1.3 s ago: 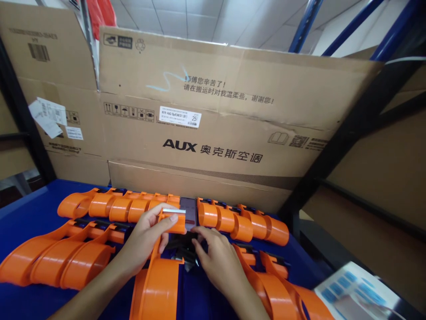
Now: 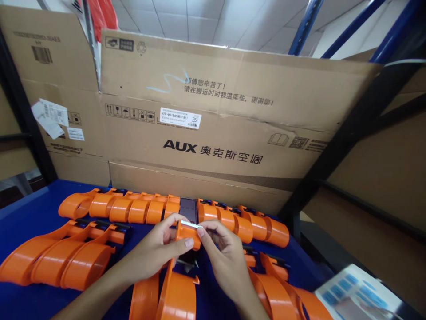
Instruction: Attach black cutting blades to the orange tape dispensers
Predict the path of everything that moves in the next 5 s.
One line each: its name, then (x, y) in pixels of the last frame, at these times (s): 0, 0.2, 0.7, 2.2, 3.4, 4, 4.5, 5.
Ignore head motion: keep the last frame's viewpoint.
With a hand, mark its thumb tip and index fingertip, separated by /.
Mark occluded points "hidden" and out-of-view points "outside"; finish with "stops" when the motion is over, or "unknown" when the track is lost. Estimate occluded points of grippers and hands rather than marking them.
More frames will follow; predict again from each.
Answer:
orange tape dispenser: (180, 280) (180, 280) (180, 278) (150, 265) (164, 263) (120, 282) (123, 282) (122, 255)
orange tape dispenser: (90, 261) (90, 261) (90, 261) (90, 261) (90, 261) hidden hidden (98, 256)
serrated metal blade: (190, 224) (190, 224) (192, 223) (184, 255) hidden hidden hidden hidden
left hand: (195, 239)/(193, 227) (195, 236)/(195, 226) (195, 235)/(194, 227) (165, 205)/(169, 204) (152, 289)/(171, 240) (104, 307)/(132, 254) (125, 307)/(151, 256) (87, 290)/(115, 238)
right hand: (198, 227)/(197, 229) (200, 227)/(197, 228) (201, 226)/(199, 227) (198, 256)/(195, 261) (193, 242)/(185, 234) (219, 226)/(207, 234) stops

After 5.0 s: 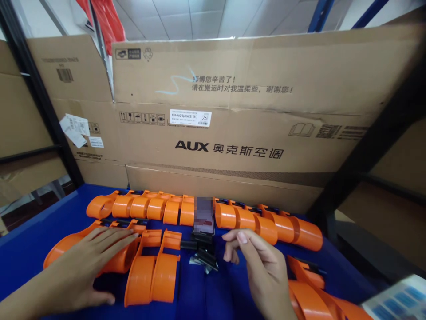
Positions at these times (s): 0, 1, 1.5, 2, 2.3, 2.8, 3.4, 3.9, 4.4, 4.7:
orange tape dispenser: (121, 255) (130, 262) (136, 266) (225, 263) (223, 268) (200, 274) (205, 276) (172, 274) (163, 264) (167, 270)
blue plastic end cap: hidden hidden (162, 210) (229, 221) (231, 223) (214, 231) (216, 235) (202, 214) (191, 206) (194, 211)
black blade cover: hidden hidden (151, 206) (217, 213) (218, 213) (204, 222) (205, 225) (190, 208) (181, 201) (185, 206)
serrated metal blade: hidden hidden hidden hidden (218, 207) (205, 215) (205, 218) hidden hidden hidden
right hand: (238, 231)/(225, 238) (228, 238)/(216, 246) (229, 238)/(216, 246) unknown

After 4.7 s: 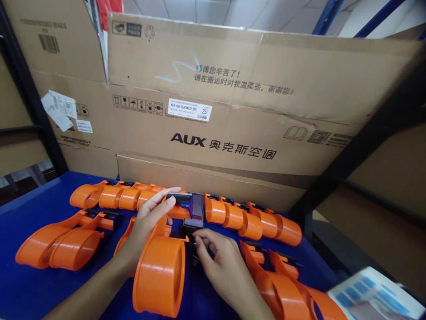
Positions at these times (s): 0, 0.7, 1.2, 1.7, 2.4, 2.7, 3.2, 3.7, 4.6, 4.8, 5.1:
orange tape dispenser: (160, 263) (194, 272) (192, 275) (189, 271) (188, 274) (188, 279) (174, 272) (179, 273) (169, 270) (170, 271) (172, 274)
blue plastic end cap: (188, 204) (209, 232) (209, 235) (205, 227) (206, 230) (208, 238) (206, 238) hidden hidden hidden hidden
black blade cover: (180, 198) (195, 224) (195, 226) (193, 219) (192, 221) (194, 228) (183, 214) (191, 219) (203, 225) (200, 233) (200, 235)
serrated metal blade: hidden (195, 217) (195, 219) (192, 213) (193, 214) (194, 220) (184, 206) (188, 212) (181, 205) (183, 209) (185, 210)
left hand: (176, 194)/(181, 188) (204, 229)/(201, 220) (206, 234)/(200, 224) (202, 225)/(197, 219) (202, 226)/(197, 222) (199, 225)/(196, 230) (189, 209)/(188, 213) (194, 215)/(192, 218) (185, 206)/(187, 208) (188, 209)/(188, 212) (189, 212)/(190, 215)
right hand: (197, 237)/(191, 239) (208, 237)/(205, 216) (208, 238)/(203, 218) (208, 240)/(205, 211) (207, 240)/(205, 214) (214, 240)/(206, 225) (209, 238)/(204, 238) (208, 232)/(202, 223) (210, 231)/(206, 224) (205, 237)/(200, 232) (202, 238)/(195, 229)

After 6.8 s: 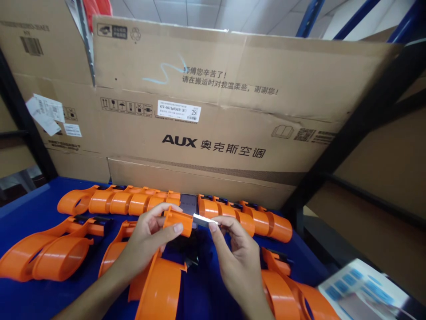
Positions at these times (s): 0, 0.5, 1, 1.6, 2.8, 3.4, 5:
orange tape dispenser: (162, 277) (151, 272) (155, 273) (172, 266) (76, 255) (89, 254) (85, 253)
orange tape dispenser: (63, 253) (63, 253) (63, 253) (63, 253) hidden hidden (51, 239)
serrated metal blade: (205, 220) (193, 258) (190, 260) hidden hidden hidden hidden
left hand: (181, 220)/(179, 210) (165, 204)/(165, 203) (169, 206)/(168, 202) (173, 206)/(171, 200) (73, 260)/(98, 233) (89, 258)/(115, 237) (49, 241)/(76, 218)
right hand: (215, 221)/(213, 223) (203, 256)/(201, 259) (202, 260)/(200, 263) (186, 249)/(184, 260) (207, 221)/(196, 237) (203, 223)/(195, 237) (204, 225)/(196, 238)

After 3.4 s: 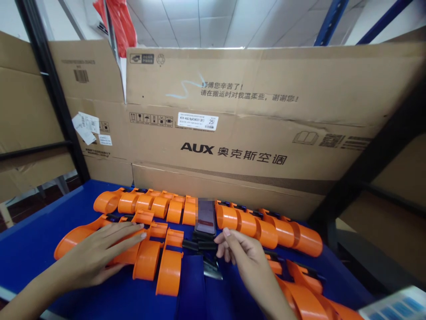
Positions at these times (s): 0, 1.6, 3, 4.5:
orange tape dispenser: hidden (97, 231) (234, 276) (216, 280)
blue plastic end cap: hidden hidden (240, 231) (224, 233)
black blade cover: hidden hidden (228, 221) (215, 223)
left hand: (119, 253)/(141, 236) (92, 233)/(114, 216) (195, 270)/(194, 223) (214, 226)/(211, 211)
right hand: (224, 227)/(215, 242) (226, 230)/(217, 243) (236, 226)/(233, 212) (221, 240)/(214, 242)

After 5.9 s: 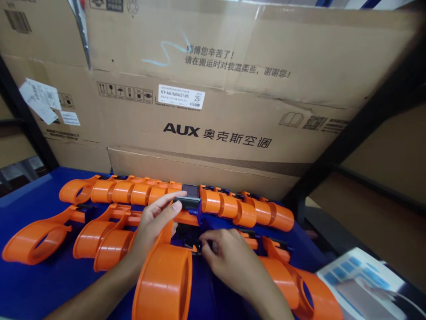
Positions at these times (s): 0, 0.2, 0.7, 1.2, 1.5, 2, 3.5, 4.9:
orange tape dispenser: hidden (177, 267) (190, 270) (184, 266) (185, 266) (187, 269) (187, 269) (181, 268)
blue plastic end cap: hidden (199, 212) (204, 220) (200, 216) (200, 218) (203, 223) hidden hidden
black blade cover: hidden (189, 205) (193, 213) (187, 209) (187, 210) (190, 215) (191, 217) (202, 229)
right hand: (207, 243)/(200, 251) (204, 226)/(199, 207) (204, 225)/(199, 208) (201, 227)/(197, 201) (205, 228)/(201, 201) (205, 229)/(200, 211) (210, 221)/(204, 206) (203, 229)/(197, 227)

